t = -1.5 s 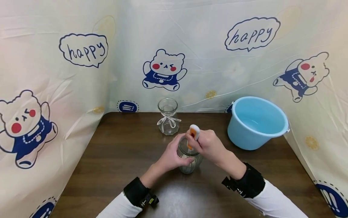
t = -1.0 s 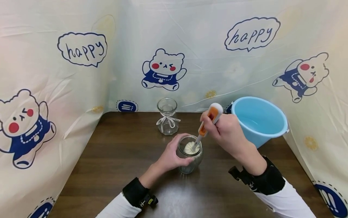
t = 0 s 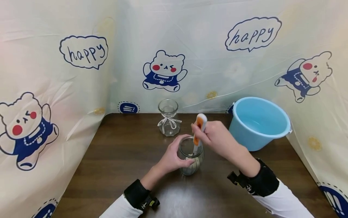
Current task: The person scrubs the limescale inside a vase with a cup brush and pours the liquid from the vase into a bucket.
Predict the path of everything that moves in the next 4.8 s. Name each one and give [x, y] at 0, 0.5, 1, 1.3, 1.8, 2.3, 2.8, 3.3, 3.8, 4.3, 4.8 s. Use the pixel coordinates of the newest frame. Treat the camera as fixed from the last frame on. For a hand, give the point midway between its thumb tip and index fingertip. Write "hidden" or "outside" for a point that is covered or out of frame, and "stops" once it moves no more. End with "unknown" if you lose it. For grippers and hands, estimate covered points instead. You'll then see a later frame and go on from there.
orange and white cup brush: [196, 142] [205, 136] [194, 146] [200, 140] [197, 143] [196, 142] [206, 129] [191, 141] [195, 140] [198, 138] [196, 143]
right hand: [188, 132] [198, 124] [186, 136] [194, 128] [191, 129] [190, 128] [201, 116] [184, 130] [188, 130] [193, 128] [189, 133]

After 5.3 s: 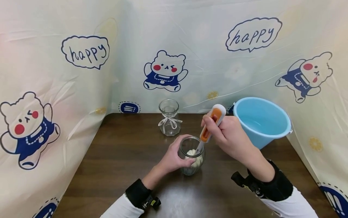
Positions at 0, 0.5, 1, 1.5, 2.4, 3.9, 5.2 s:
orange and white cup brush: [204, 137] [193, 144] [196, 142] [200, 135] [205, 132] [201, 137] [192, 141]
right hand: [197, 124] [185, 134] [189, 130] [195, 122] [200, 121] [193, 125] [185, 133]

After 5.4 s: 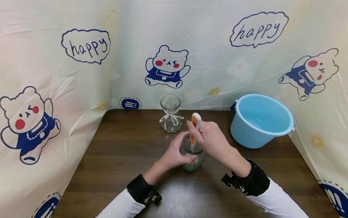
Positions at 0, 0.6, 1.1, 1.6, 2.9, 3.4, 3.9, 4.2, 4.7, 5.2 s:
orange and white cup brush: [193, 139] [196, 138] [203, 129] [195, 137] [200, 134] [199, 137] [205, 129] [201, 134] [196, 140] [192, 143]
right hand: [186, 131] [188, 126] [198, 116] [189, 124] [194, 123] [191, 127] [198, 118] [193, 123] [187, 129] [186, 136]

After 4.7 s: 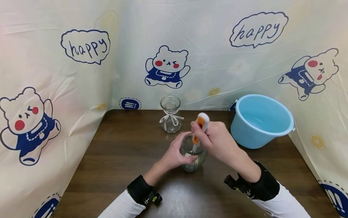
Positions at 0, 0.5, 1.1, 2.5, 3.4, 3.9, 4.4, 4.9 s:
orange and white cup brush: [196, 140] [192, 143] [200, 133] [194, 140] [197, 139] stops
right hand: [187, 129] [186, 136] [195, 121] [187, 128] [190, 126] stops

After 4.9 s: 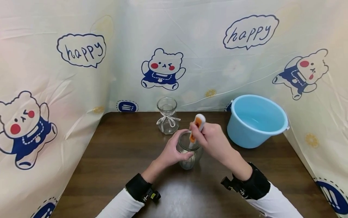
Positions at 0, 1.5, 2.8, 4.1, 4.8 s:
orange and white cup brush: [192, 139] [202, 129] [195, 139] [198, 127] [203, 122]
right hand: [187, 128] [197, 121] [189, 129] [193, 115] [198, 112]

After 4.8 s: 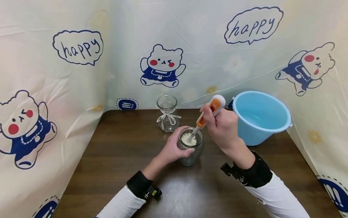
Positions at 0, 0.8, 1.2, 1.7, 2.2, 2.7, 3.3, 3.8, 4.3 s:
orange and white cup brush: [202, 122] [198, 125] [195, 128] [193, 131] [195, 124] [194, 127] [193, 134] [192, 133] [188, 140]
right hand: [197, 111] [194, 113] [189, 117] [187, 119] [188, 113] [187, 115] [187, 124] [184, 124] [180, 132]

